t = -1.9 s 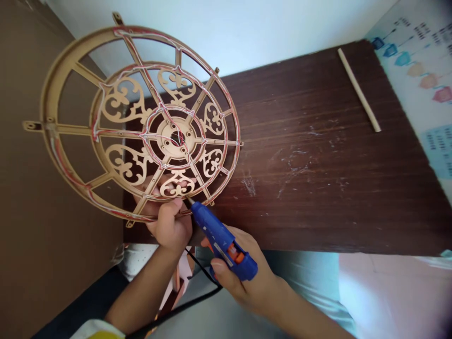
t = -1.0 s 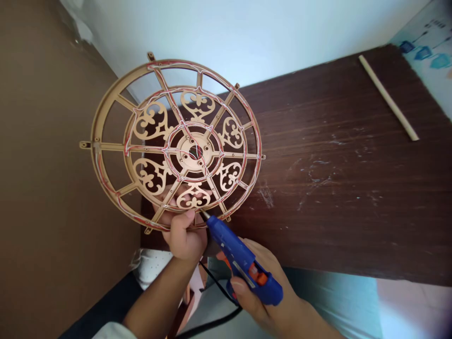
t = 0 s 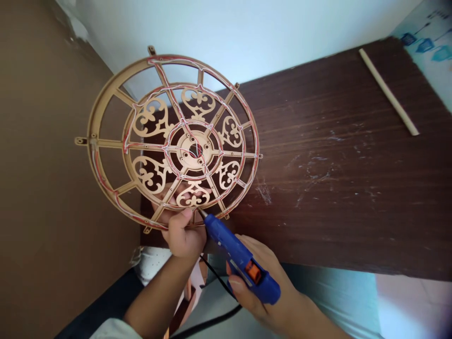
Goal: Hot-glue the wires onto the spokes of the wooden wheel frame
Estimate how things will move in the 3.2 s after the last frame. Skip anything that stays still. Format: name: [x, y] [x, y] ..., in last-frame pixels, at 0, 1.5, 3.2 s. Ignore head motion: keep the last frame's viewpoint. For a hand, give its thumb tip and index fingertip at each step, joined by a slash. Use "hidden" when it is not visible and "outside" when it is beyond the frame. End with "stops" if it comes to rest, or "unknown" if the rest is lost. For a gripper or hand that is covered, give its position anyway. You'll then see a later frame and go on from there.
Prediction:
ornate wooden wheel frame with wires: [196, 150] [187, 149] [206, 174]
blue hot glue gun: [239, 257] [240, 254] [260, 270]
left hand: [185, 199]/[182, 203] [178, 199]/[175, 198] [174, 196]/[178, 196]
right hand: [236, 279]/[227, 270] [233, 270]/[228, 269] [248, 314]/[234, 238]

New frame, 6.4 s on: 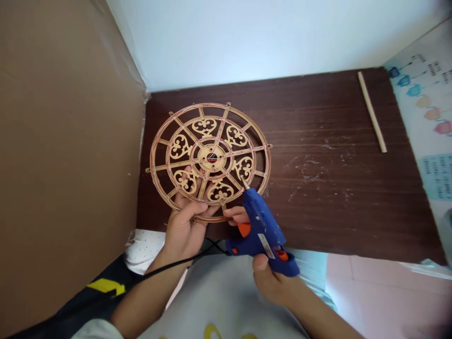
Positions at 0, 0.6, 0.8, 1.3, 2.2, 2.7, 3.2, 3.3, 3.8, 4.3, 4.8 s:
ornate wooden wheel frame with wires: [212, 157] [207, 145] [191, 132] [203, 132] [208, 133] [203, 131] stops
blue hot glue gun: [266, 233] [266, 235] [246, 234] [240, 231] [236, 226] [235, 221] [235, 222] stops
left hand: [209, 204]/[191, 168] [207, 194]/[183, 165] [196, 183]/[167, 155] [202, 180]/[173, 151] [207, 178]/[178, 151] [203, 176]/[177, 152] [203, 177]/[176, 151] [202, 178]/[177, 152] [201, 178]/[176, 152] [200, 181]/[186, 164] [198, 180]/[184, 161]
right hand: [252, 259]/[231, 217] [259, 263]/[230, 230] [243, 263]/[221, 240] [240, 257]/[218, 238] [228, 240]/[222, 241] [224, 229]/[223, 240] [224, 230]/[222, 240] [227, 232]/[220, 237] [233, 228]/[225, 237] [227, 234]/[223, 238] [227, 232]/[223, 237]

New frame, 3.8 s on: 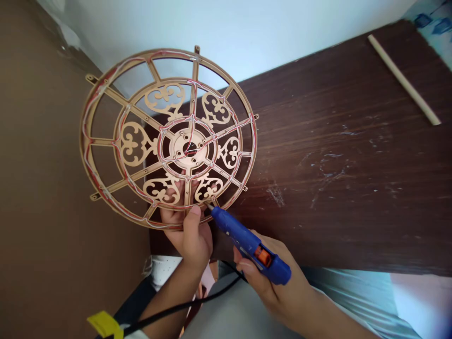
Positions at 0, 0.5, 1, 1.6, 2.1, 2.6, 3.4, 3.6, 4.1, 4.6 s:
ornate wooden wheel frame with wires: [189, 149] [192, 150] [191, 148] [191, 148] [191, 149] [191, 149] [189, 148] [190, 148] [169, 152] [151, 149]
blue hot glue gun: [247, 245] [247, 250] [247, 247] [251, 245] [252, 247] [251, 248] [255, 250] [254, 250] [265, 226] [234, 228]
left hand: [198, 200]/[168, 178] [197, 203]/[178, 189] [196, 203]/[176, 186] [197, 202]/[176, 184] [196, 205]/[177, 189] [193, 207]/[177, 190] [195, 205]/[175, 187] [195, 205]/[175, 188] [180, 205]/[159, 192] [171, 206]/[141, 192]
right hand: [241, 257]/[239, 263] [237, 263]/[236, 265] [237, 260]/[236, 263] [241, 259]/[241, 266] [242, 266]/[236, 264] [241, 264]/[240, 267] [245, 268]/[240, 266] [244, 268]/[235, 262] [252, 233]/[230, 233] [226, 236]/[215, 236]

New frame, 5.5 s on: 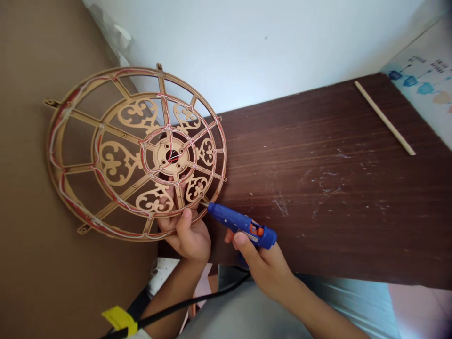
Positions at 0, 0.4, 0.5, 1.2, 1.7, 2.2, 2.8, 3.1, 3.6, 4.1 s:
blue hot glue gun: [241, 226] [244, 227] [241, 225] [238, 225] [238, 225] [237, 224] [237, 225] [237, 225] [236, 227] [249, 232]
left hand: [188, 207]/[168, 193] [188, 207]/[166, 192] [189, 208]/[168, 194] [188, 209]/[161, 187] [188, 209]/[155, 187] [187, 210]/[153, 188] [187, 211]/[154, 187] [186, 211]/[153, 187] [186, 211]/[154, 188] [186, 209]/[156, 185]
right hand: [234, 228]/[231, 243] [238, 228]/[227, 238] [236, 228]/[226, 239] [230, 228]/[230, 243] [226, 228]/[224, 238] [226, 228]/[222, 236] [225, 231]/[220, 236] [225, 231]/[222, 238] [225, 233]/[223, 239] [251, 236]/[222, 231]

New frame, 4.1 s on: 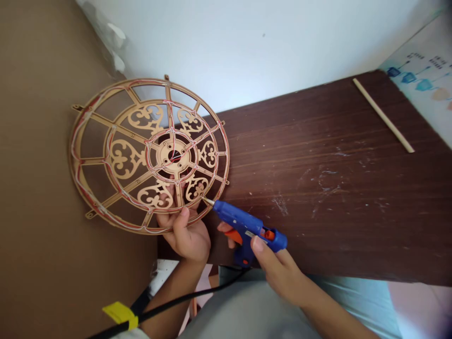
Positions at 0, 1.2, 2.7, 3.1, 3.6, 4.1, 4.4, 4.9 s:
blue hot glue gun: [247, 229] [260, 229] [260, 232] [271, 218] [260, 230] [248, 227] [241, 226] [239, 230]
left hand: [186, 207]/[157, 184] [186, 204]/[168, 186] [189, 210]/[165, 188] [186, 208]/[167, 192] [186, 207]/[164, 189] stops
right hand: [248, 233]/[221, 229] [251, 233]/[239, 241] [264, 232]/[238, 229] [242, 251]/[250, 221] [247, 240]/[233, 234] [226, 235]/[230, 241] [220, 235]/[230, 243] [214, 237]/[232, 247]

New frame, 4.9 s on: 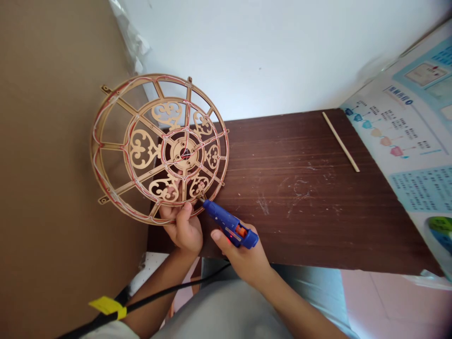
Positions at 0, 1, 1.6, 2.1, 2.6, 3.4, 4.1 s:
ornate wooden wheel frame with wires: [185, 153] [187, 155] [187, 155] [186, 155] [186, 155] [197, 169] [208, 172]
blue hot glue gun: [230, 224] [229, 222] [235, 220] [233, 220] [232, 218] [247, 220] [257, 234]
translucent white glue stick: hidden hidden hidden hidden hidden [108, 306] [96, 327]
left hand: [187, 201]/[165, 180] [187, 204]/[173, 186] [188, 205]/[164, 181] [188, 205]/[175, 185] [187, 205]/[174, 186] [196, 203]/[192, 189] outside/[90, 338]
right hand: [208, 229]/[222, 240] [217, 227]/[224, 238] [225, 224]/[225, 233] [223, 225]/[224, 236] [222, 223]/[220, 231] [239, 229]/[227, 222] [262, 248]/[232, 230]

